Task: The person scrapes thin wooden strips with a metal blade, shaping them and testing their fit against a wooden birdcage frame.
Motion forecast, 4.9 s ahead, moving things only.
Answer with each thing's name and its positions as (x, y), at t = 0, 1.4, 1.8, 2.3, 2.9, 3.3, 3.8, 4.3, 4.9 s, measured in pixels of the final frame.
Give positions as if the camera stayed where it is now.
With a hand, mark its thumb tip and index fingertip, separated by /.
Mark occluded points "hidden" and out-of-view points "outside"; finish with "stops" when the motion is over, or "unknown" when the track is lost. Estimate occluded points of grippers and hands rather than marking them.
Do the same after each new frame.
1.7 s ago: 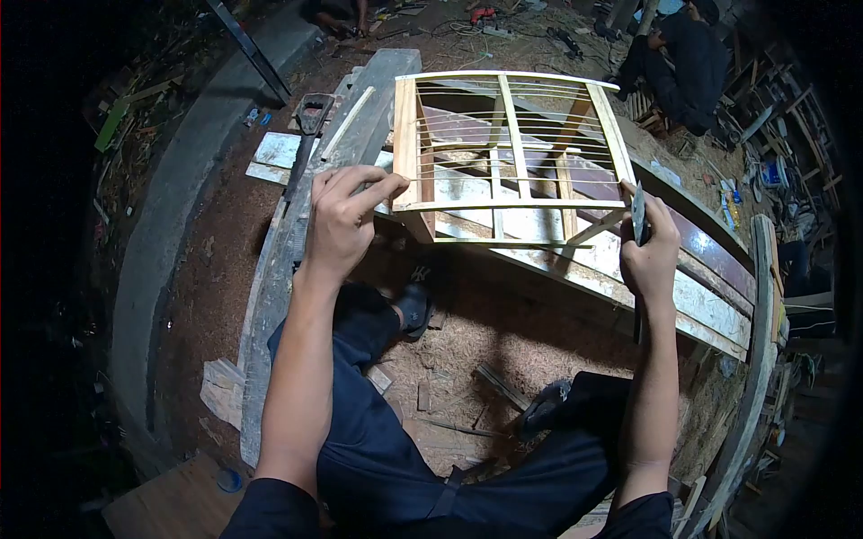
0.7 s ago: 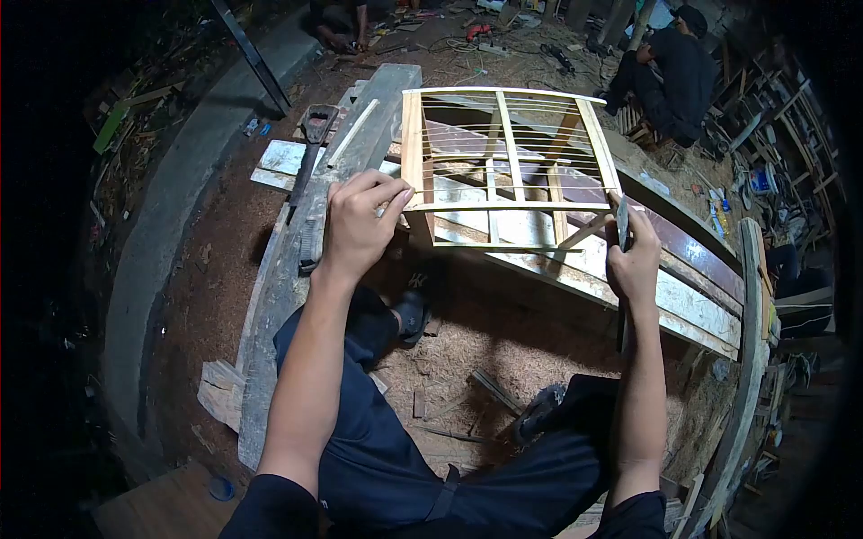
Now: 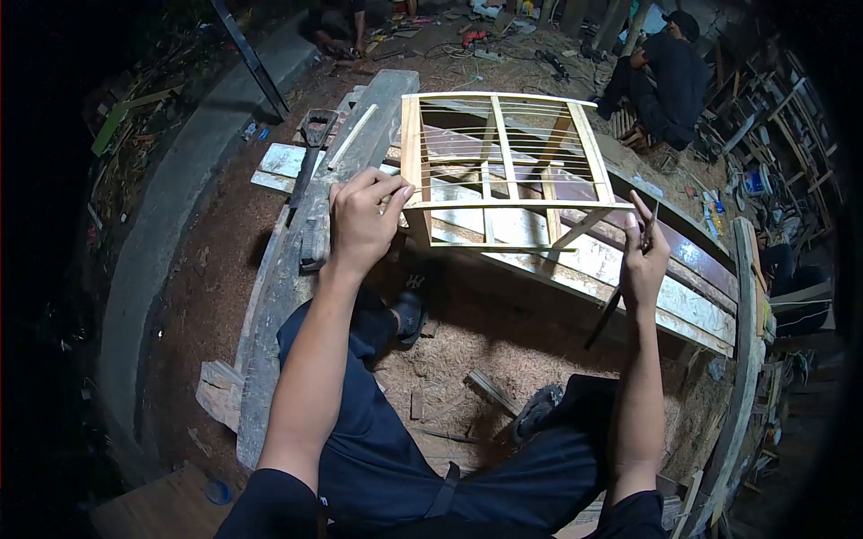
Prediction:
flat metal blade: (624, 280) (609, 316) (600, 299) (595, 292) (590, 291) (593, 289) (595, 285) (596, 285) (594, 276)
thin wooden strip: (510, 182) (639, 283) (637, 280) (634, 281) (627, 273) (625, 265) (625, 270) (623, 261) (621, 264)
left hand: (409, 191)/(407, 189) (595, 268)/(594, 266) (596, 270)/(594, 267) (595, 269)/(594, 267) (583, 282)/(592, 267) (577, 292)/(588, 266) (574, 276)/(589, 266) stops
right hand: (628, 217)/(632, 195) (611, 304)/(636, 280) (602, 295)/(623, 264) (595, 299)/(616, 264) (591, 302)/(611, 263) (591, 306)/(611, 261) (594, 308)/(609, 261) (596, 307)/(607, 256) (598, 286)/(602, 242)

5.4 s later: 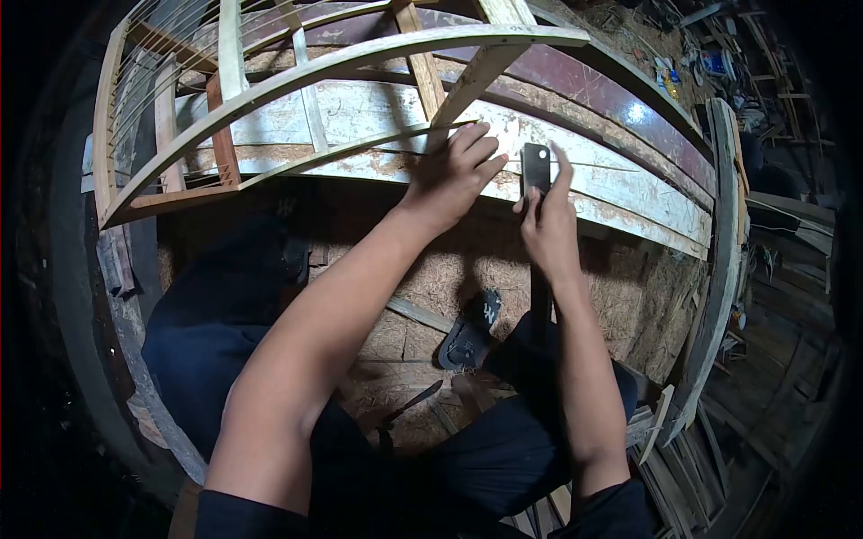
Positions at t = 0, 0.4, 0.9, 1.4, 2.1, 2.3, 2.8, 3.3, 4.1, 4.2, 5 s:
flat metal blade: (537, 222) (527, 206) (524, 199) (519, 189) (516, 176) (518, 176) (526, 153) (545, 188) (544, 153) (539, 147) (536, 141)
thin wooden strip: (577, 164) (574, 163) (573, 162) (574, 161) (562, 130) hidden hidden hidden hidden hidden hidden
left hand: (483, 171)/(502, 158) (496, 164)/(505, 154) (499, 158)/(502, 150) (499, 161)/(501, 155) (488, 157)/(499, 145) (494, 161)/(508, 147) (505, 151)/(509, 143) (516, 145)/(515, 138) (508, 176)/(504, 145) (509, 171)/(503, 142) (564, 243)/(573, 218)
right hand: (537, 193)/(561, 146) (525, 195)/(541, 146) (524, 197)/(539, 147) (526, 222)/(538, 142) (526, 199)/(532, 125) (522, 185)/(529, 116) (526, 174)/(549, 117) (571, 144)/(618, 128) (577, 168)/(584, 170) (571, 169)/(578, 170) (673, 326)/(678, 312)

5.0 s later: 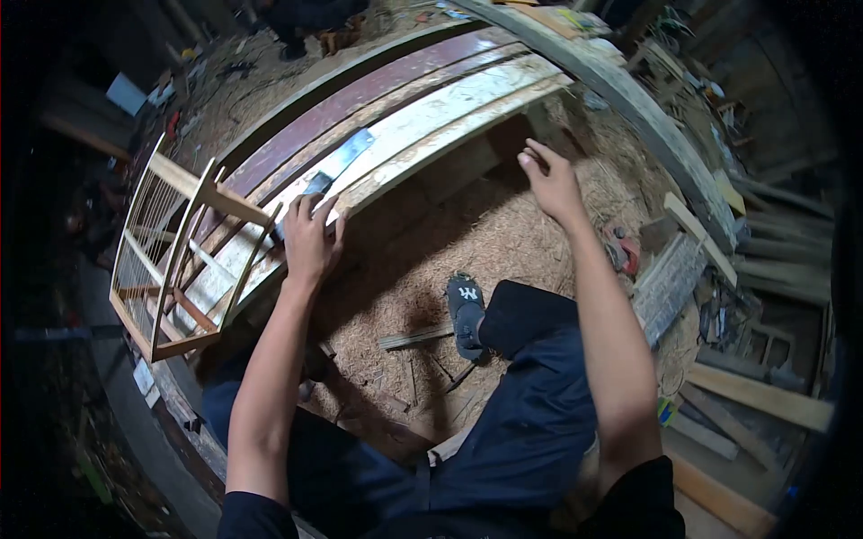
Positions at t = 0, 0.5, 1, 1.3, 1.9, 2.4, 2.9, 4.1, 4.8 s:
thin wooden strip: hidden hidden hidden hidden hidden (586, 224) (606, 169) (216, 244) (156, 272)
left hand: (343, 213)/(333, 198) (487, 189)/(484, 178) (519, 197)/(511, 187) (510, 207)/(509, 198) (502, 210)/(505, 203) (509, 194)/(505, 186) (551, 171)/(549, 145) (162, 304)/(170, 298) (138, 342)/(139, 340)
right hand: (521, 156)/(527, 142) (619, 226)/(625, 215) (579, 229)/(584, 218) (570, 232)/(569, 225) (565, 231)/(563, 229) (601, 194)/(603, 192) (665, 172)/(664, 170) (314, 121)/(320, 120) (191, 179)/(198, 174)

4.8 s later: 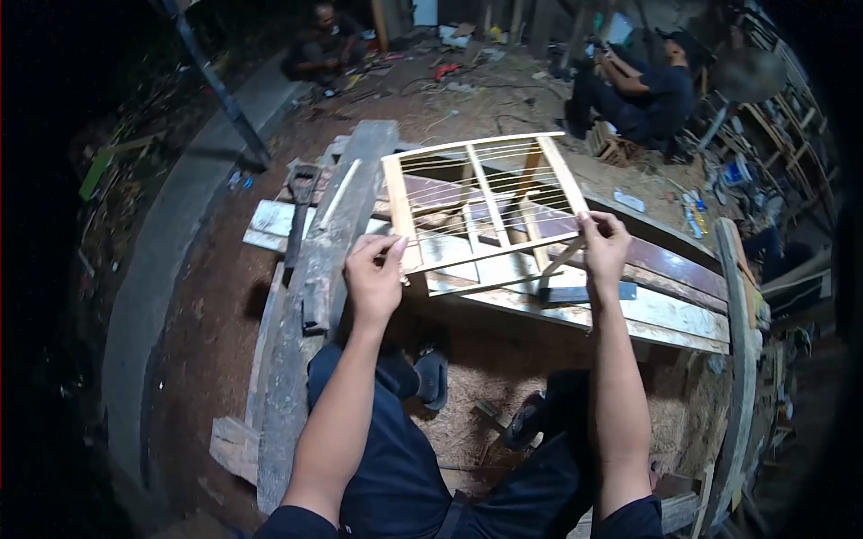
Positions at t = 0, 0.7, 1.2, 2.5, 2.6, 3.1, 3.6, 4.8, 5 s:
thin wooden strip: (491, 226) (497, 228) (501, 233) (498, 227) (501, 230) (550, 299) (608, 340) (559, 312) (554, 316)
left hand: (401, 242)/(398, 238) (410, 251)/(406, 241) (413, 255)/(408, 247) (408, 243)/(409, 246) (408, 239)/(409, 243) (482, 242)/(476, 239) (569, 276)/(568, 271) (575, 289)/(576, 268) (573, 294)/(575, 265)
right hand: (581, 214)/(584, 215) (580, 208)/(584, 209) (585, 208)/(587, 206) (580, 216)/(585, 203) (578, 219)/(584, 200) (561, 309)/(560, 298) (609, 335)/(604, 330) (564, 281)/(577, 301) (562, 283)/(579, 303)

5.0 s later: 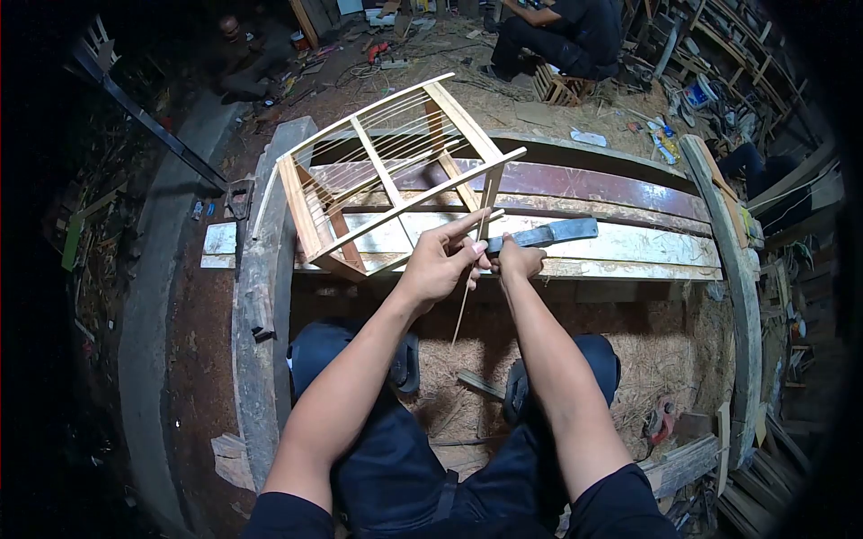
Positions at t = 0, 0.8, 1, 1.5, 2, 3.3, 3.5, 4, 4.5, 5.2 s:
flat metal blade: (539, 236) (580, 312) (582, 362) (505, 405) (505, 411) (531, 397) (525, 401) (532, 392) stops
thin wooden strip: (471, 274) (464, 376) (466, 417) (467, 429) (472, 436) stops
left hand: (485, 245)/(487, 212) (488, 349)/(504, 315) (496, 385)/(507, 354) (490, 403)/(503, 377) (499, 407)/(516, 379) (501, 413)/(518, 386) (501, 412)/(519, 384) (499, 411)/(516, 391) (503, 410)/(520, 384) (504, 412)/(520, 381)
right hand: (506, 235)/(532, 252) (597, 334)/(575, 310) (578, 404)/(578, 366) (514, 433)/(514, 408) (521, 427)/(524, 401) (531, 421)/(536, 393) (531, 422)/(537, 396) (535, 415)/(542, 386) (529, 421)/(533, 392) (533, 414)/(540, 385)

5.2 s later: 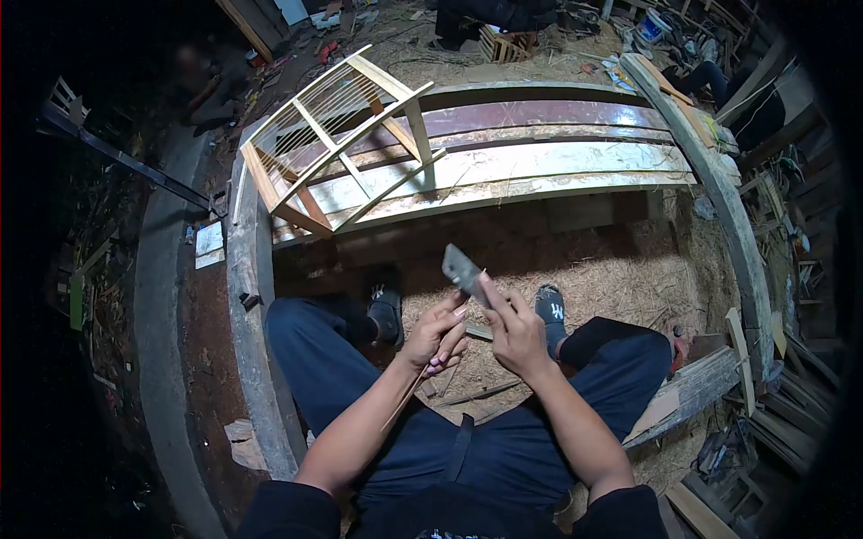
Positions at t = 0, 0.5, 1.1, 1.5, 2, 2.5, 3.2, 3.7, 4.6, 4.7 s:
flat metal blade: (481, 291) (473, 305) (482, 298) (471, 308) (516, 281) (539, 286) (475, 307) (484, 306) (537, 287) (527, 281)
thin wooden strip: (434, 349) (434, 348) (433, 349) (433, 350) (435, 346) (459, 345) (445, 327) (445, 327) (464, 341) (463, 340)
left hand: (459, 314)/(473, 285) (456, 311)/(471, 292) (458, 311)/(476, 289) (458, 311)/(471, 281) (458, 303)/(477, 281) (486, 322)/(500, 301) (449, 301)/(465, 285) (456, 305)/(472, 284) (490, 305)/(500, 284) (488, 303)/(498, 282)
right hand: (491, 313)/(485, 277) (484, 317)/(481, 281) (481, 320)/(476, 287) (477, 323)/(471, 289) (513, 291)/(520, 256) (515, 285)/(521, 265) (487, 323)/(477, 291) (500, 312)/(492, 278) (515, 281)/(525, 252) (513, 283)/(527, 244)

